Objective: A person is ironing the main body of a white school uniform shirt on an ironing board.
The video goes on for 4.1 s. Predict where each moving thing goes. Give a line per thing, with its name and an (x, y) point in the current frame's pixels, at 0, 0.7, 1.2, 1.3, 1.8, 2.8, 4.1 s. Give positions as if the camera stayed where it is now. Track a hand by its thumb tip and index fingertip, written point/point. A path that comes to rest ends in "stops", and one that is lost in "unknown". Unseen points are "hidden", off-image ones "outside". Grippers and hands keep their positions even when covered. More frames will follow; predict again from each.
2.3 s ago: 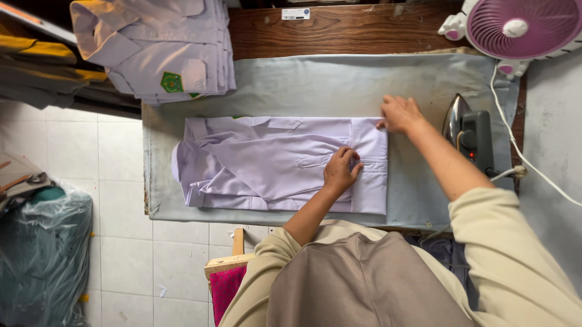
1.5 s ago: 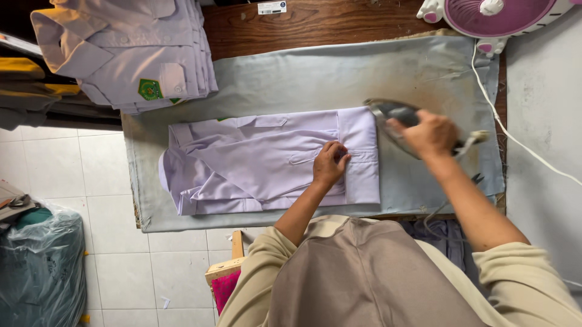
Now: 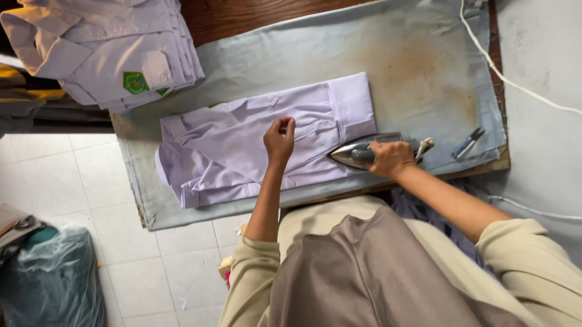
grey electric iron: (368, 153) (427, 118) (445, 91) stops
folded white uniform shirt with green badge: (266, 144) (266, 144) (266, 144) (272, 151) (274, 151) (299, 140) (291, 139)
left hand: (296, 130)/(295, 129) (342, 148)/(352, 140) (356, 155)/(352, 146) (370, 144)/(359, 148) (377, 134)/(369, 134) (262, 151)/(258, 140) (252, 108)/(247, 103)
right hand: (364, 170)/(379, 163) (415, 134)/(438, 122) (376, 131)/(396, 114) (363, 139)/(377, 135) (374, 161)/(379, 160) (284, 168)/(282, 162) (259, 195)/(242, 173)

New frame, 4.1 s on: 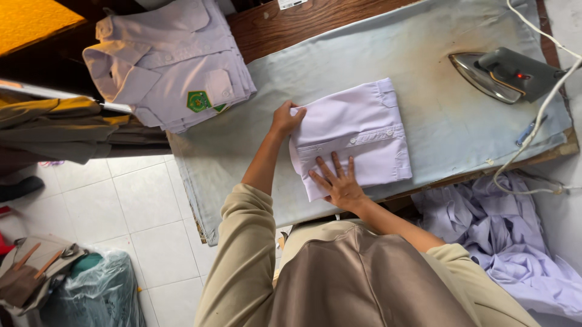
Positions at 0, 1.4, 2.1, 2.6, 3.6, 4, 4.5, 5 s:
grey electric iron: (500, 74) (500, 74) (500, 74) (500, 74) (498, 74) (458, 106) (344, 134) (368, 186)
folded white uniform shirt with green badge: (350, 139) (368, 117) (374, 104) (372, 110) (372, 113) stops
left hand: (309, 112)/(301, 108) (318, 94)/(313, 100) (335, 83)/(330, 67) (376, 89)/(364, 62) (332, 177)/(328, 175) (329, 177)/(326, 176) (325, 178)/(324, 179) (323, 178)/(322, 178)
right hand: (322, 197)/(309, 176) (400, 71)/(410, 74) (400, 61)/(406, 57) (372, 73)/(367, 65) (495, 59)/(515, 55) (452, 95)/(480, 97) (329, 125)/(346, 122) (357, 176)/(377, 174)

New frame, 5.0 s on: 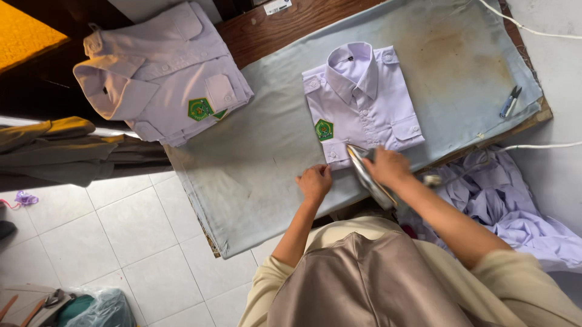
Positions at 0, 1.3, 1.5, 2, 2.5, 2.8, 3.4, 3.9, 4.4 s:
grey electric iron: (371, 175) (406, 114) (433, 99) (457, 70) stops
folded white uniform shirt with green badge: (364, 105) (359, 112) (359, 111) (357, 114) (342, 60) (202, 37) (165, 68) (163, 73) (173, 72)
left hand: (329, 173)/(327, 173) (333, 113)/(308, 120) (332, 106)/(317, 118) (326, 94)/(319, 93) (314, 116)/(303, 103) (197, 118)/(180, 118) (150, 117)/(143, 123) (151, 143)/(147, 147) (226, 172)/(220, 170)
right hand: (363, 165)/(381, 161) (399, 106)/(416, 99) (430, 95)/(447, 89) (387, 73)/(409, 59) (371, 24)/(364, 8) outside (196, 24)/(209, 24) (234, 79)/(239, 69) (459, 217)/(465, 217)

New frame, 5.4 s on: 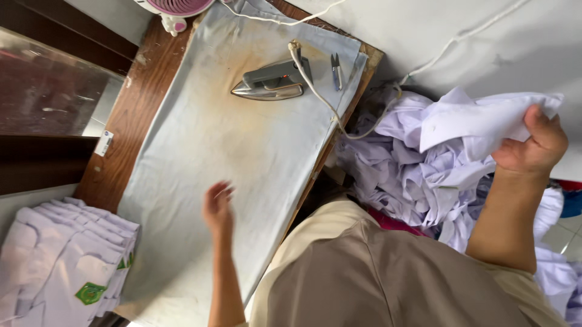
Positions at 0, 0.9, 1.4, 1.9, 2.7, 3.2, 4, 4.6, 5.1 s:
wrinkled white long-sleeved shirt: (477, 132) (358, 124) (332, 215) (133, 302) (243, 265) (233, 277) (241, 267) (173, 283) (188, 274)
left hand: (227, 202)/(225, 192) (338, 120)/(364, 111) outside outside outside (196, 287)/(184, 292) outside outside (154, 302)/(159, 302)
right hand: (530, 115)/(523, 118) (422, 154)/(427, 151) (554, 146)/(551, 155) (94, 180)/(127, 191) (325, 186)/(326, 186) (201, 240)/(203, 232) unknown

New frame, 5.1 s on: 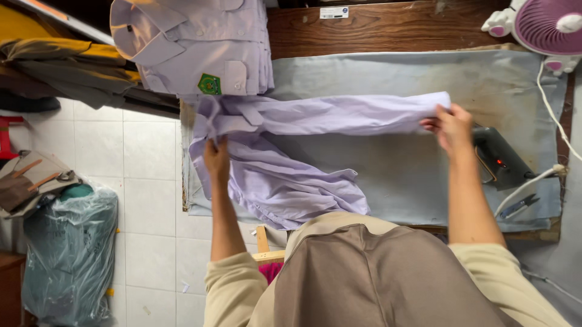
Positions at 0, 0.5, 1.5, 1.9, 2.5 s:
grey electric iron: (497, 157) (484, 148) (522, 118) stops
wrinkled white long-sleeved shirt: (264, 159) (281, 167) (269, 185) (255, 135) (286, 141)
left hand: (227, 142)/(224, 145) (209, 175)/(214, 170) (152, 226)/(136, 211) (102, 106)/(100, 91) (338, 196)/(333, 185)
right hand: (436, 112)/(438, 112) (489, 162)/(507, 155) (453, 176)/(449, 172) (562, 97)/(550, 105) (448, 136)/(449, 142)

